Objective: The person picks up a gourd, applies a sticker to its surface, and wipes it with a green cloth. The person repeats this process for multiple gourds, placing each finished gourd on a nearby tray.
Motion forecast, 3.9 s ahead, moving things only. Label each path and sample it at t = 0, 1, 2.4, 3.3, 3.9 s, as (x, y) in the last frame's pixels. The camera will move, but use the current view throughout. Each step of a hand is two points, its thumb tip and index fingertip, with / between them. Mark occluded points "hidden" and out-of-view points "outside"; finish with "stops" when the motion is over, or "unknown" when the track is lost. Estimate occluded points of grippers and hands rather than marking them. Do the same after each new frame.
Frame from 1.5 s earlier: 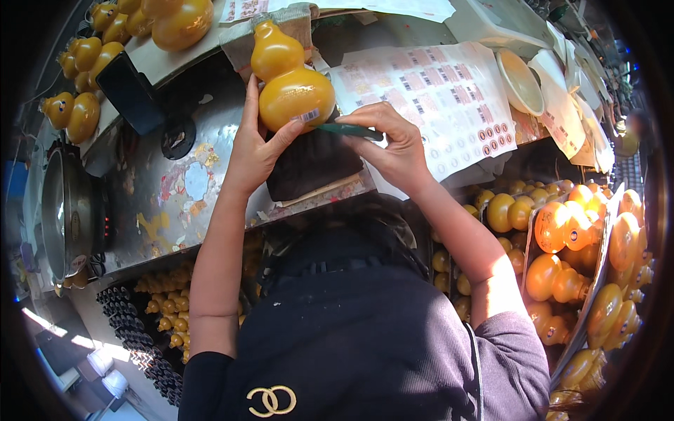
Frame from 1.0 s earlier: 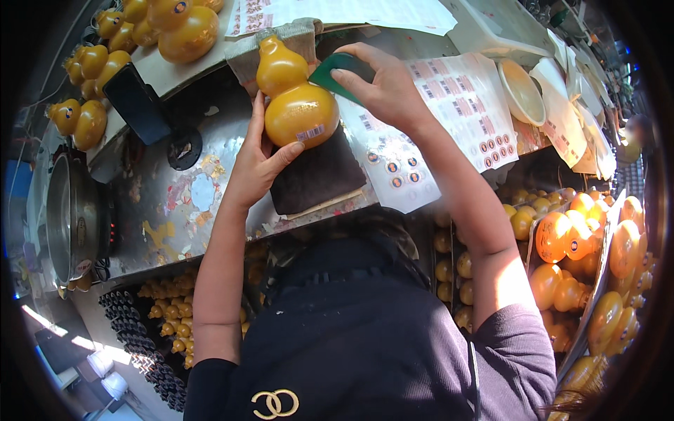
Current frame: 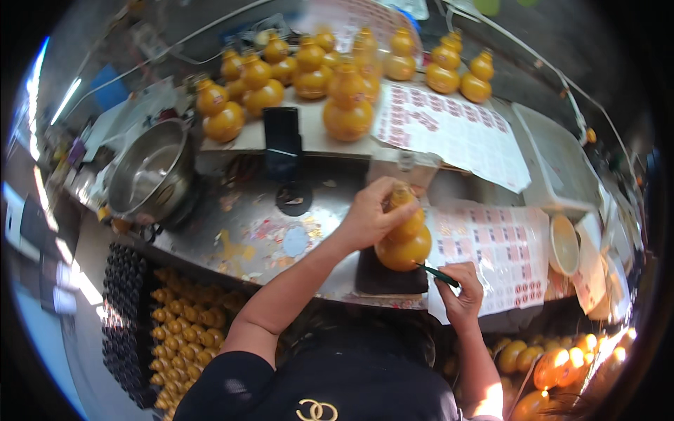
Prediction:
yellow gourd-shaped bottle: (403, 234) (216, 202) stops
yellow gourd-shaped bottle: hidden hidden (218, 306) (146, 157) (147, 165)
green scraper card: (439, 276) (370, 268) (377, 287) (415, 290) (414, 286)
left hand: (412, 206)/(405, 194) (198, 254)/(190, 247) (204, 303)/(205, 303) (142, 154)/(143, 147) (148, 165)/(146, 163)
right hand: (438, 280)/(441, 273) (373, 273)/(374, 260) (380, 292)/(380, 280) (416, 296)/(421, 284) (415, 291)/(419, 280)

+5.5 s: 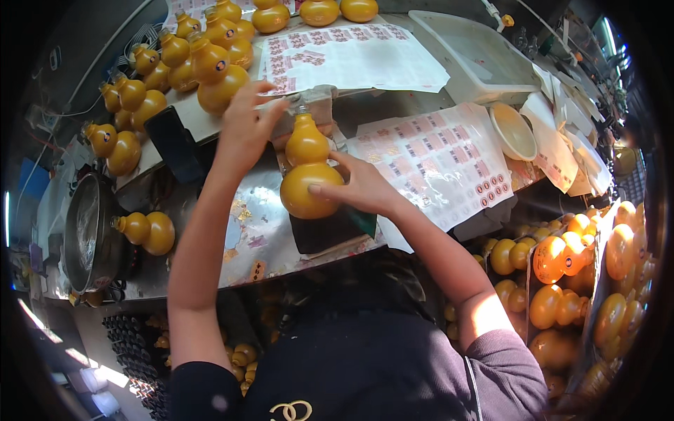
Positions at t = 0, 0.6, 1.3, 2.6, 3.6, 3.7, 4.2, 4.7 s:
green scraper card: (361, 220) (375, 237) (442, 221) (411, 216) (375, 221) stops
clear barcode sticker: hidden hidden (426, 166) (345, 191) (320, 184) stops
left hand: (283, 110)/(275, 101) (316, 201)/(291, 153) (319, 199)/(291, 155) (326, 204)/(286, 155) (314, 188)/(294, 158) stops
right hand: (313, 195)/(322, 156) (353, 191)/(355, 161) (444, 192)/(434, 172) (355, 188)/(360, 183) (328, 183)/(334, 163) stops

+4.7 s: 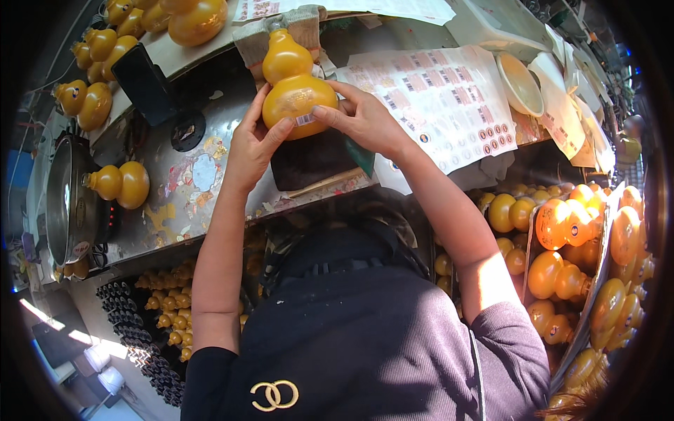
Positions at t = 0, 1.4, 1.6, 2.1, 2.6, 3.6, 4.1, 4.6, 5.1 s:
green scraper card: (361, 158) (321, 133) (336, 133) (366, 128) (360, 136) (362, 147) (364, 134) (361, 135) (355, 155)
left hand: (293, 119)/(272, 86) (296, 120)/(275, 84) (297, 119)/(276, 83) (302, 108)/(275, 78) (287, 90)/(275, 78) (272, 92)/(270, 77) (285, 82)/(274, 70) (296, 74)/(278, 68) (276, 88)/(272, 73)
right hand: (314, 115)/(319, 92) (324, 137)/(338, 124) (335, 130)/(348, 126) (370, 88)/(361, 100) (311, 83)/(324, 85) (315, 85)/(317, 93) (303, 80)/(316, 93) (309, 70)/(313, 91) (310, 85)/(321, 88)

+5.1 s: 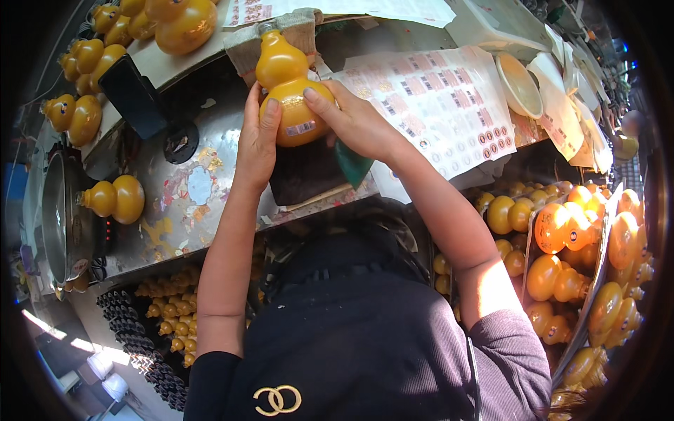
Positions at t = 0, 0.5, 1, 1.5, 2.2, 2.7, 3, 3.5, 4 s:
green scraper card: (354, 165) (359, 152) (356, 149) (355, 140) (354, 102) (277, 138) (282, 141) (278, 138) (331, 119)
left hand: (271, 99)/(266, 81) (280, 89)/(271, 75) (270, 88)/(270, 75) (275, 89)/(273, 74) (272, 82)/(282, 76) (277, 77)/(294, 79) (278, 78)/(293, 79) (276, 77)/(291, 79) (288, 114)/(261, 82)
right hand: (306, 95)/(317, 95) (303, 89)/(318, 97) (307, 79)/(307, 98) (336, 68)/(317, 104) (347, 97)/(363, 82) (282, 167)/(270, 159) (294, 168)/(278, 155) (287, 164)/(271, 160) (327, 118)/(352, 95)

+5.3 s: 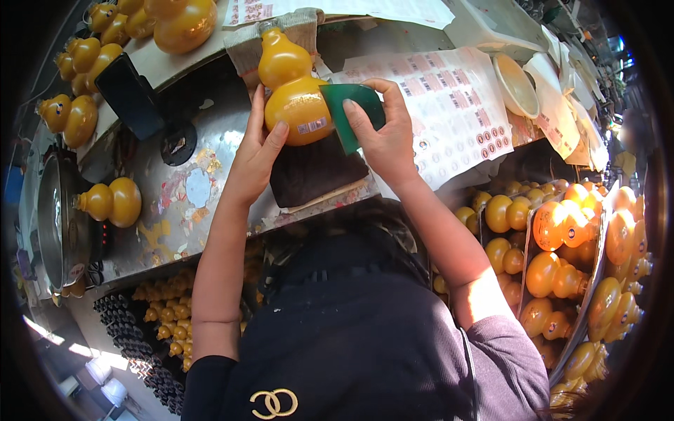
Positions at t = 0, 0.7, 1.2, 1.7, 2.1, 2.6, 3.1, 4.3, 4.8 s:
green scraper card: (350, 112) (314, 78) (307, 121) (327, 167) (371, 127) (355, 151) (354, 149) (355, 86) (303, 152)
clear barcode sticker: (309, 118) (308, 123) (305, 101) (309, 114) (310, 115) (303, 115) stops
left hand: (285, 116)/(264, 86) (266, 102)/(270, 84) (265, 99)/(273, 82) (290, 109)/(267, 80) (305, 123)/(261, 76) (311, 130)/(261, 78) (313, 131)/(261, 78) (265, 102)/(270, 82) (270, 96)/(273, 83)
right hand: (348, 105)/(364, 85) (310, 84)/(304, 57) (331, 136)/(320, 131) (351, 174)/(337, 170) (376, 102)/(366, 96) (319, 97)/(323, 109) (321, 96)/(321, 110) (344, 94)/(351, 77) (330, 169)/(316, 163)

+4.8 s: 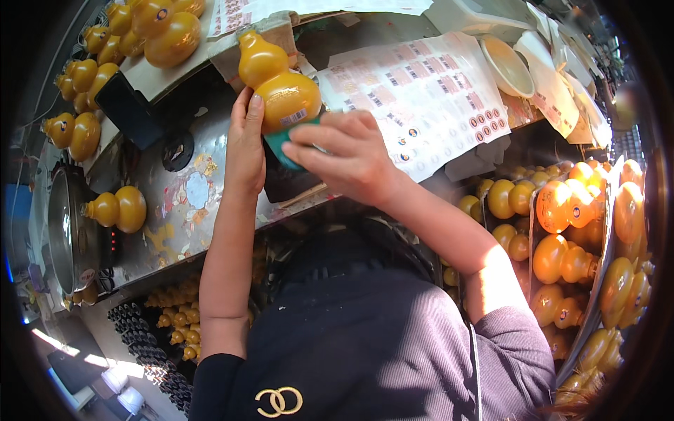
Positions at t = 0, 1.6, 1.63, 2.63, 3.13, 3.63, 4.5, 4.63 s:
green scraper card: (286, 145) (326, 28) (320, 25) (390, 51) (361, 100) (358, 146) (353, 146) (353, 147)
gold lettering sticker: hidden outside outside (378, 20) (294, 117) (285, 112) (280, 102) (279, 102)
left hand: (254, 96)/(259, 84) (296, 137)/(257, 91) (297, 137)/(258, 91) (295, 135)/(250, 85) (294, 137)/(243, 88) (274, 113)/(251, 89) (270, 121)/(251, 92) (268, 122)/(249, 93)
right hand: (315, 160)/(299, 154) outside outside (385, 18)/(390, 22) (287, 99)/(252, 92) (302, 104)/(306, 95) stops

